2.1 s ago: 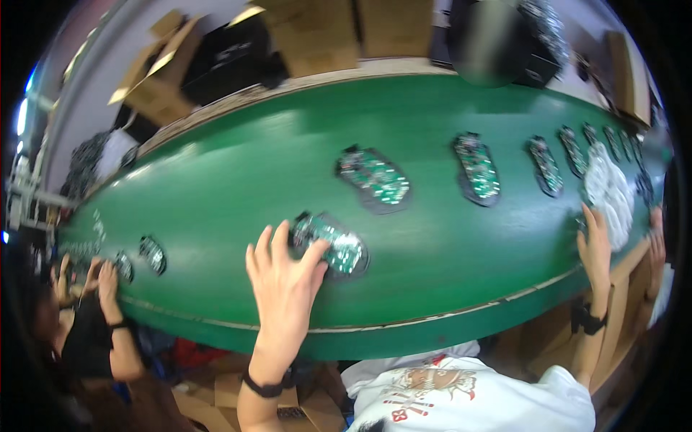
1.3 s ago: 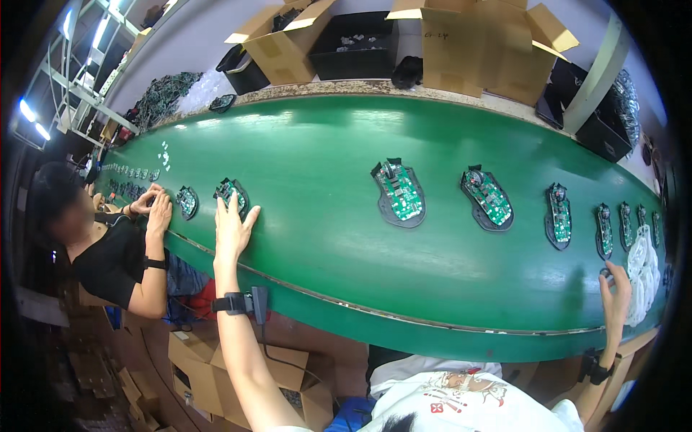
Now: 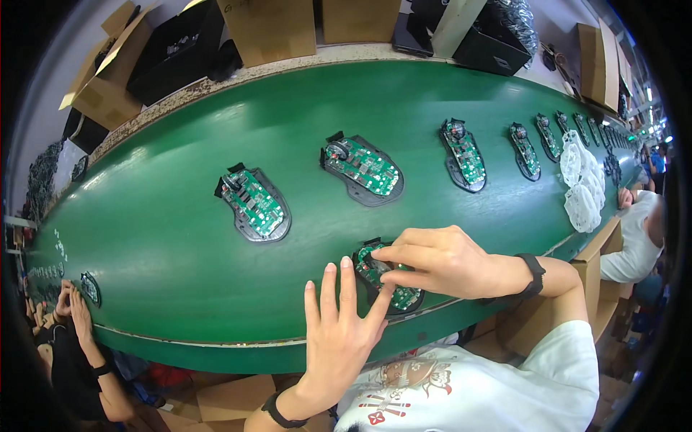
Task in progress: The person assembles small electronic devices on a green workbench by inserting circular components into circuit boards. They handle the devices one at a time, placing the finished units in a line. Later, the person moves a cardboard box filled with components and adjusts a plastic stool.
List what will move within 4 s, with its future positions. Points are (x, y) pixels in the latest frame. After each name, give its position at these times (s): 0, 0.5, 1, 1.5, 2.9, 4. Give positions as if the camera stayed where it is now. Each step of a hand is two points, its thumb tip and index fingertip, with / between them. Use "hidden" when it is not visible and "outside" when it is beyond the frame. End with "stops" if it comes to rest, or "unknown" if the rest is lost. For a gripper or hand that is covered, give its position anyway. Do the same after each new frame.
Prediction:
black mouse base with green circuit board: (388, 278) (388, 277) (385, 275) (362, 277) (364, 282) (367, 284)
round black scroll wheel: (377, 261) (372, 258) (374, 261) (337, 277) (340, 284) (343, 287)
left hand: (375, 322)/(391, 282) (373, 309)/(390, 277) (378, 312)/(390, 278) (342, 314)/(365, 281) (342, 318)/(367, 291) (339, 322)/(368, 287)
right hand: (389, 277)/(377, 253) (403, 278)/(374, 245) (406, 283)/(379, 251) (407, 273)/(395, 258) (404, 300)/(396, 285) (410, 299)/(396, 289)

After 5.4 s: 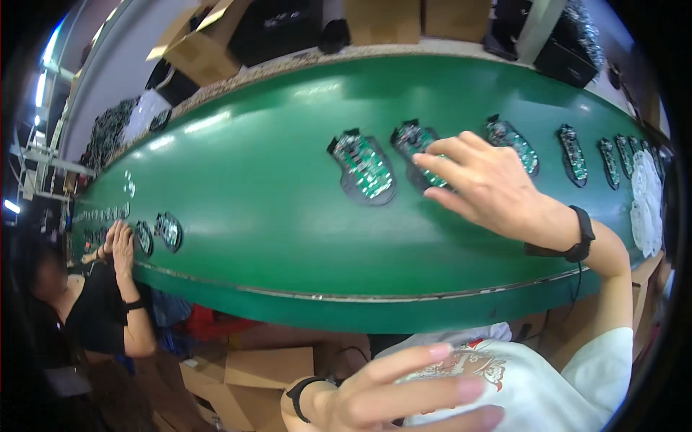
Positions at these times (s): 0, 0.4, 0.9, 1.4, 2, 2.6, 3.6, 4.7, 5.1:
black mouse base with green circuit board: (169, 231) (169, 231) (169, 231) (169, 231) (169, 231) (163, 235) (367, 243) (383, 247) (384, 242)
round black scroll wheel: hidden hidden hidden hidden hidden hidden (438, 210) (373, 231) (378, 227)
left hand: outside (385, 286)/(395, 253) (383, 284)/(378, 251) (389, 275)/(381, 244) (369, 276)/(361, 250) (196, 242)/(174, 227) (370, 295)/(378, 249) (381, 289)/(396, 251) (382, 287)/(395, 252)
right hand: (434, 192)/(427, 159) (573, 72)/(580, 78) (541, 44)/(544, 40) (543, 28)/(547, 25) (553, 20)/(558, 21) (443, 243)/(451, 226) (448, 237)/(428, 197) (384, 246)/(369, 218) (405, 242)/(378, 216)

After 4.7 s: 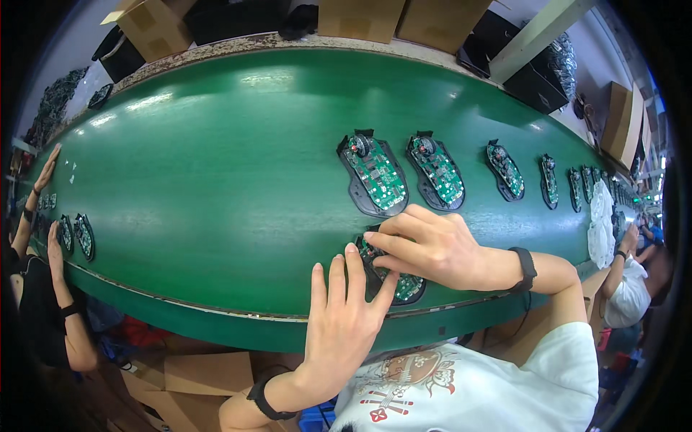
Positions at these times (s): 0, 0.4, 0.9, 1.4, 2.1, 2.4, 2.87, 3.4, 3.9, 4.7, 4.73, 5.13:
round black scroll wheel: (374, 248) (378, 244) (376, 242) (375, 247) (379, 245) (381, 244) (370, 255) (387, 246) (400, 247) (382, 258) stops
left hand: (369, 306)/(392, 268) (371, 304)/(391, 269) (373, 303)/(390, 270) (372, 300)/(390, 267) (372, 296)/(390, 268) (374, 290)/(393, 265) (348, 305)/(367, 270) (364, 291)/(376, 256) (378, 286)/(380, 253) (324, 286)/(367, 264) (323, 287)/(365, 264) (333, 283)/(371, 263)
right hand: (384, 264)/(372, 234) (406, 260)/(381, 232) (404, 259)/(395, 239) (402, 252)/(389, 236) (405, 263)/(377, 224) (413, 276)/(385, 236) (397, 266)/(374, 237) (402, 251)/(391, 241) (411, 245)/(406, 237) (396, 255)/(393, 247) stops

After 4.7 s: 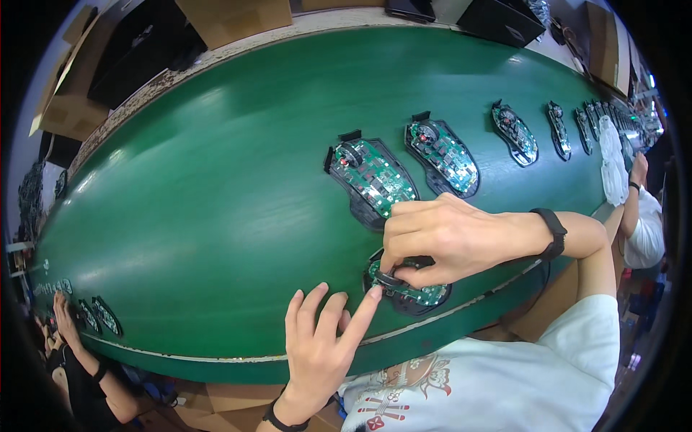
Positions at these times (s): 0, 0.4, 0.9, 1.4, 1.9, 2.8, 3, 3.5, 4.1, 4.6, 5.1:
black mouse base with green circuit board: (408, 283) (408, 282) (410, 281) (416, 278) (413, 274) (366, 278) (371, 280) (378, 274) (377, 271) (378, 270) (385, 269)
round black scroll wheel: (389, 280) (390, 279) (391, 277) (397, 273) (399, 263) (346, 257) (348, 258) (353, 258) (359, 259) (359, 257) (368, 254)
left hand: (336, 318)/(373, 288) (345, 313)/(379, 286) (348, 315)/(380, 286) (353, 308)/(392, 278) (399, 313)/(426, 281) (358, 314)/(372, 282) (361, 311)/(375, 281) (369, 307)/(382, 277) (331, 300)/(345, 268) (317, 294)/(352, 263) (313, 299)/(360, 263)
right hand: (404, 273)/(399, 266) (402, 273)/(396, 264) (406, 269)/(399, 261) (413, 266)/(404, 256) (429, 260)/(413, 247) (385, 278)/(352, 248) (382, 267)/(348, 238) (382, 262)/(349, 232) (376, 254)/(371, 245) (377, 249)/(370, 240) (386, 248)/(379, 238)

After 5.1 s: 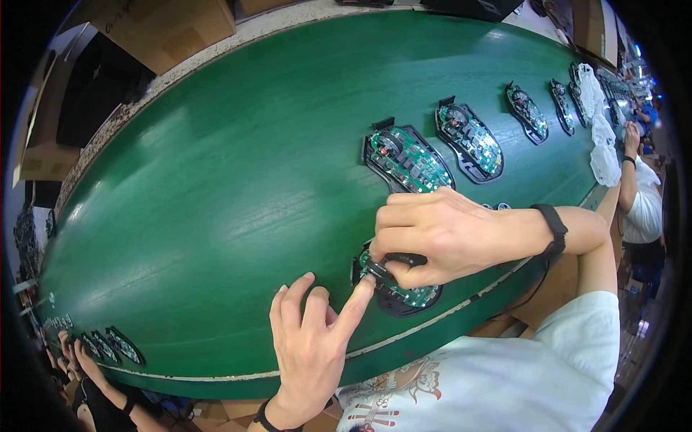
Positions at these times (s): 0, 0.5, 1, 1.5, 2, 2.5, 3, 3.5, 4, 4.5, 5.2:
black mouse base with green circuit board: (398, 280) (401, 276) (401, 274) (406, 270) (406, 269) (408, 269) (406, 270) (412, 267) (412, 264) (415, 260) (328, 296)
round black scroll wheel: (378, 271) (382, 266) (386, 262) (389, 257) (389, 256) (391, 260) (389, 259) (394, 247) (397, 248) (400, 248) (300, 302)
left hand: (326, 319)/(370, 279) (357, 314)/(403, 272) (359, 310)/(402, 272) (368, 306)/(410, 267) (344, 305)/(372, 267) (342, 301)/(382, 267) (334, 298)/(384, 263) (355, 311)/(408, 271) (356, 311)/(405, 272) (347, 318)/(407, 276) (297, 343)/(333, 307)
right hand: (398, 261)/(389, 252) (399, 268)/(372, 240) (410, 274)/(386, 248) (415, 260)/(385, 236) (416, 264)/(397, 248) (405, 254)/(399, 245) (406, 252)/(395, 241) (414, 257)/(385, 233) (422, 247)/(388, 227) (460, 276)/(441, 244) (381, 310)/(374, 297)

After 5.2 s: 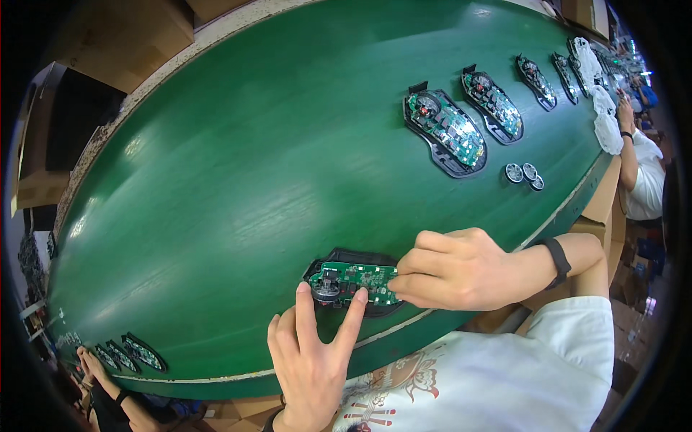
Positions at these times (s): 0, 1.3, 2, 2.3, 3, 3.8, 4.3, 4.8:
black mouse base with green circuit board: (355, 282) (367, 278) (371, 271) (374, 273) (377, 274) (379, 259) (382, 211) (471, 111)
round black scroll wheel: (327, 292) (337, 287) (340, 281) (342, 282) (341, 286) (340, 279) (338, 229) hidden
left hand: (327, 332)/(360, 292) (341, 318)/(372, 284) (338, 323)/(367, 289) (317, 325)/(330, 294) (307, 323)/(336, 292) (317, 341)/(332, 309) (334, 341)/(335, 310) (326, 304)/(308, 287)
right hand: (410, 291)/(403, 279) (414, 282)/(407, 275) (419, 284)/(400, 274) (364, 274)/(357, 267) (354, 279)/(342, 272) (391, 287)/(346, 282) (415, 270)/(361, 268) (428, 50)/(403, 3)

